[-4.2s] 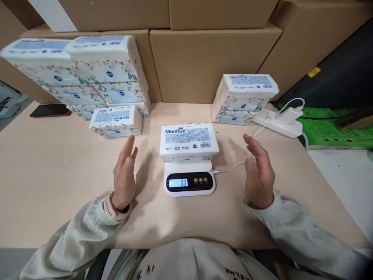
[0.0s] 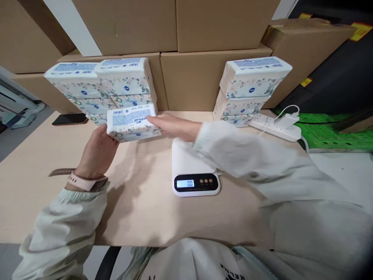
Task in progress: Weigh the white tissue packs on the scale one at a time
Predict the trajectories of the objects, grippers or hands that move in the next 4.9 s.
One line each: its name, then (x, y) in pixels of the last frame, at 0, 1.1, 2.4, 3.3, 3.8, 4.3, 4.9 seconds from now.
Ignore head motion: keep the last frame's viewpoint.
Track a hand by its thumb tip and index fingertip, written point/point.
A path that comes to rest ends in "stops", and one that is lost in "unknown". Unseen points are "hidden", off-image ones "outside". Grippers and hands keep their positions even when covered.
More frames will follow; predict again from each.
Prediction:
white Manhua tissue pack: (133, 123) (195, 145) (204, 141) (242, 129) stops
white Manhua tissue pack: (124, 76) (124, 76) (124, 76) (124, 76) (124, 76) (177, 123) (198, 143)
left hand: (108, 119)/(128, 118) (136, 152)/(148, 146) (179, 145)/(189, 143) (93, 90)/(95, 84) unknown
right hand: (135, 117)/(137, 123) (256, 158)/(251, 145) (223, 165)/(224, 139) (215, 98)/(208, 96) unknown

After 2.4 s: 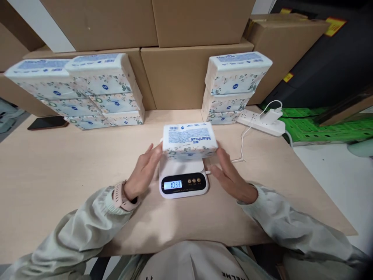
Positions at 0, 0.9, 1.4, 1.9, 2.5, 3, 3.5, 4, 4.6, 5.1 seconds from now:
white Manhua tissue pack: (189, 141) (227, 126) stops
white Manhua tissue pack: (100, 74) (100, 74) (100, 74) (160, 123) (181, 143) stops
left hand: (161, 147)/(174, 143) (67, 91)/(68, 84) unknown
right hand: (208, 164)/(209, 137) (194, 95)/(188, 94) unknown

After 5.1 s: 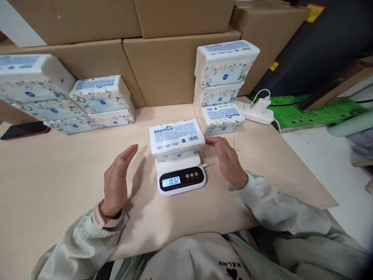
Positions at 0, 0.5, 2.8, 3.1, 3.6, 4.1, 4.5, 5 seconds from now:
white Manhua tissue pack: (177, 139) (200, 118) (237, 102) stops
white Manhua tissue pack: (100, 94) (100, 94) (144, 111) (177, 138) stops
left hand: (126, 157)/(137, 148) (175, 117)/(193, 112) (96, 125)/(119, 117) (145, 150)/(154, 139) (122, 162)/(127, 153) (122, 158)/(128, 155) stops
right hand: (217, 143)/(204, 140) (227, 134)/(225, 109) (164, 111)/(153, 103) (197, 149)/(188, 130) (240, 145)/(232, 139) (240, 145)/(236, 140) (241, 145)/(238, 141) (240, 146)/(246, 136)

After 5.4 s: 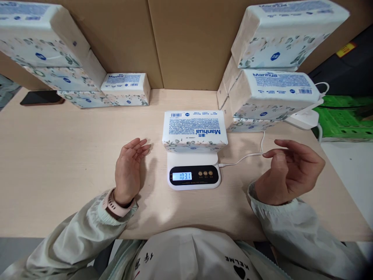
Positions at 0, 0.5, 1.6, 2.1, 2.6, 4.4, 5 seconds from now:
white Manhua tissue pack: (195, 131) (195, 131) (195, 131) (195, 131) (243, 102) (317, 56) (317, 56)
white Manhua tissue pack: (37, 34) (37, 34) (37, 34) (37, 34) (37, 34) (94, 40) (197, 135)
left hand: (133, 145)/(139, 141) (133, 145)/(139, 141) (133, 145)/(138, 141) (131, 146)/(141, 140) (201, 143)/(212, 93) outside/(41, 11) (141, 155)/(144, 133)
right hand: (275, 154)/(290, 144) (273, 153)/(290, 144) (269, 154)/(283, 145) (246, 155)/(244, 138) (250, 157)/(272, 114) unknown

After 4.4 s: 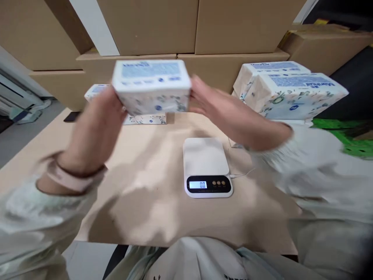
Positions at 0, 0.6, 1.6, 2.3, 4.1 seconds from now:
white Manhua tissue pack: (153, 86) (313, 70) stops
left hand: (110, 76)/(143, 78) (171, 161)/(171, 145) (159, 157)/(165, 151) (164, 161)/(170, 148) (139, 109)/(135, 103)

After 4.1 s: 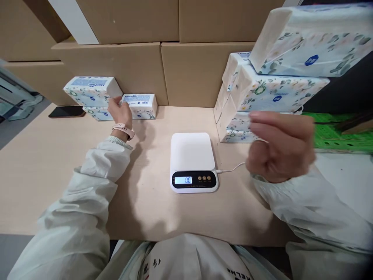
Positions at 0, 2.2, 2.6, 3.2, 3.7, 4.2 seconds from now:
white Manhua tissue pack: (140, 106) (193, 143) stops
left hand: (125, 103)/(121, 98) (165, 146)/(170, 132) (146, 156)/(157, 147) (146, 153)/(156, 148) stops
right hand: (240, 140)/(236, 125) (232, 155)/(223, 142) (244, 159)/(232, 151) (244, 161)/(231, 152) (242, 160)/(229, 154) (238, 161)/(226, 155)

